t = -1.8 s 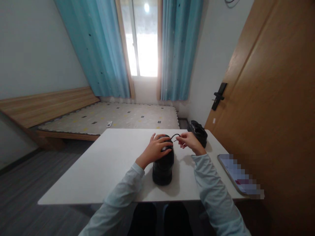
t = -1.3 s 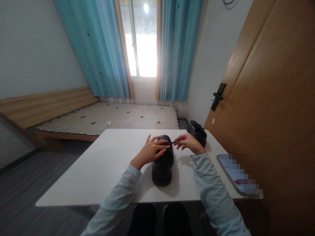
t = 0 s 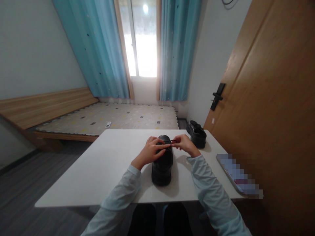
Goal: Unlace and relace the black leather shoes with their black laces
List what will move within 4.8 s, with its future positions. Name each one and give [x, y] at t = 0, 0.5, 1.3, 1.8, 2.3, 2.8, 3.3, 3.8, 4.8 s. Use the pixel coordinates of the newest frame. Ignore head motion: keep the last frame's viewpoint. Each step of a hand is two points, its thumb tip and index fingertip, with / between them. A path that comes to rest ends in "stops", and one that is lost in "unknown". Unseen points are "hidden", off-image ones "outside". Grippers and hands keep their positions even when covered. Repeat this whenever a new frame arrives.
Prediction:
black shoelace: [170, 143] [169, 143] [170, 142] [165, 143] [162, 143] [162, 142] [162, 142] [158, 141] [157, 143]
left hand: [165, 150]/[171, 145] [165, 142]/[165, 144] [166, 143]/[166, 145] [161, 140]/[161, 141] [155, 137]/[155, 135] [153, 136]/[151, 135] [145, 136]/[145, 134] [133, 130]/[130, 128] [135, 129]/[130, 127]
right hand: [171, 146]/[172, 145] [170, 147]/[172, 146] [170, 146]/[173, 143] [171, 144]/[171, 144] [172, 146]/[171, 145] [172, 141]/[173, 142] [173, 142]/[174, 142] [174, 146]/[175, 147] [174, 137]/[175, 138]

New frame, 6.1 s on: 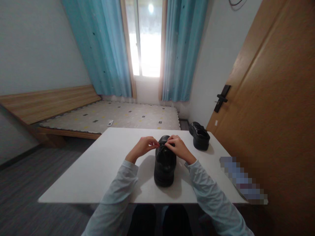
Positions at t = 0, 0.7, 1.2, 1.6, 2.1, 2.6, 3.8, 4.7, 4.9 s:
black shoelace: [162, 145] [162, 146] [162, 147] [162, 146] [164, 145] [167, 142] [169, 141] [171, 145] [171, 145]
left hand: [159, 146]/[159, 147] [160, 147]/[160, 148] [161, 147]/[160, 148] [161, 145]/[158, 147] [161, 145]/[159, 147] [162, 143]/[160, 140] [162, 143]/[164, 142] [168, 150]/[170, 148] [169, 150]/[170, 148]
right hand: [165, 144]/[165, 147] [165, 145]/[164, 146] [165, 147]/[163, 147] [165, 147]/[164, 147] [169, 143]/[168, 144] [178, 135]/[179, 135] [189, 127]/[191, 130] [176, 147]/[177, 147] [176, 148]/[176, 147]

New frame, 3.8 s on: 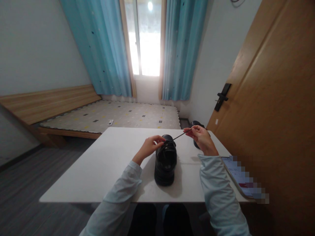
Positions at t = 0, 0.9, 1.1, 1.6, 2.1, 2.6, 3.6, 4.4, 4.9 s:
black shoelace: [171, 141] [172, 144] [172, 144] [172, 144] [173, 144] [172, 145] [169, 148] [167, 145] [167, 145]
left hand: [163, 143]/[165, 142] [170, 149]/[171, 147] [170, 149]/[171, 147] [170, 149]/[172, 146] [171, 148]/[171, 146] [170, 147]/[170, 147] [166, 157]/[166, 157] [164, 141]/[162, 142] [165, 142]/[162, 143]
right hand: [191, 127]/[193, 129] [177, 147]/[179, 146] [177, 147]/[177, 147] [174, 149]/[176, 147] [175, 149]/[175, 148] [173, 146]/[174, 146] [172, 155]/[174, 146] [170, 140]/[173, 142] [169, 141]/[173, 143]

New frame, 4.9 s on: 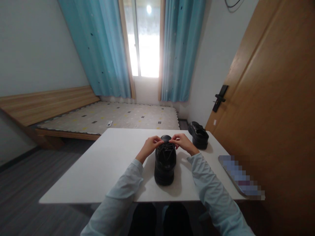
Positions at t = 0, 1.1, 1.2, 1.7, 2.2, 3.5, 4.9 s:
left hand: [164, 142]/[162, 143] [160, 143]/[159, 143] [160, 143]/[161, 143] [163, 143]/[162, 144] [160, 143]/[159, 145] [155, 148]/[152, 150] [167, 147]/[165, 147]
right hand: [168, 141]/[172, 142] [171, 143]/[174, 142] [172, 143]/[173, 141] [170, 142]/[172, 144] [176, 145]/[177, 146] [179, 150]/[178, 150] [168, 146]/[169, 147]

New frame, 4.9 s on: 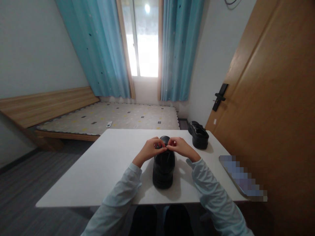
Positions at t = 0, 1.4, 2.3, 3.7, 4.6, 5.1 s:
left hand: [166, 149]/[164, 148] [161, 145]/[160, 145] [163, 147]/[160, 148] [157, 150]/[154, 151] [166, 155]/[164, 153] [167, 154]/[167, 154]
right hand: [167, 147]/[168, 148] [175, 149]/[175, 146] [169, 146]/[172, 147] [174, 151]/[179, 152] [171, 155]/[166, 147] [168, 155]/[164, 149]

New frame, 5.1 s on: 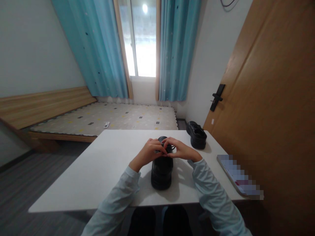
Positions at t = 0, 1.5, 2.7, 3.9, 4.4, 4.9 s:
black shoelace: [167, 148] [167, 157] [162, 146] [161, 140] stops
left hand: [166, 155]/[166, 155] [174, 181]/[178, 179] [156, 139]/[152, 137] [162, 139]/[161, 139] [163, 140]/[163, 139] [165, 148]/[164, 142]
right hand: [166, 156]/[163, 150] [159, 155]/[160, 149] [166, 147]/[166, 146] [165, 142]/[163, 140] [161, 147]/[162, 150] [164, 144]/[165, 143]

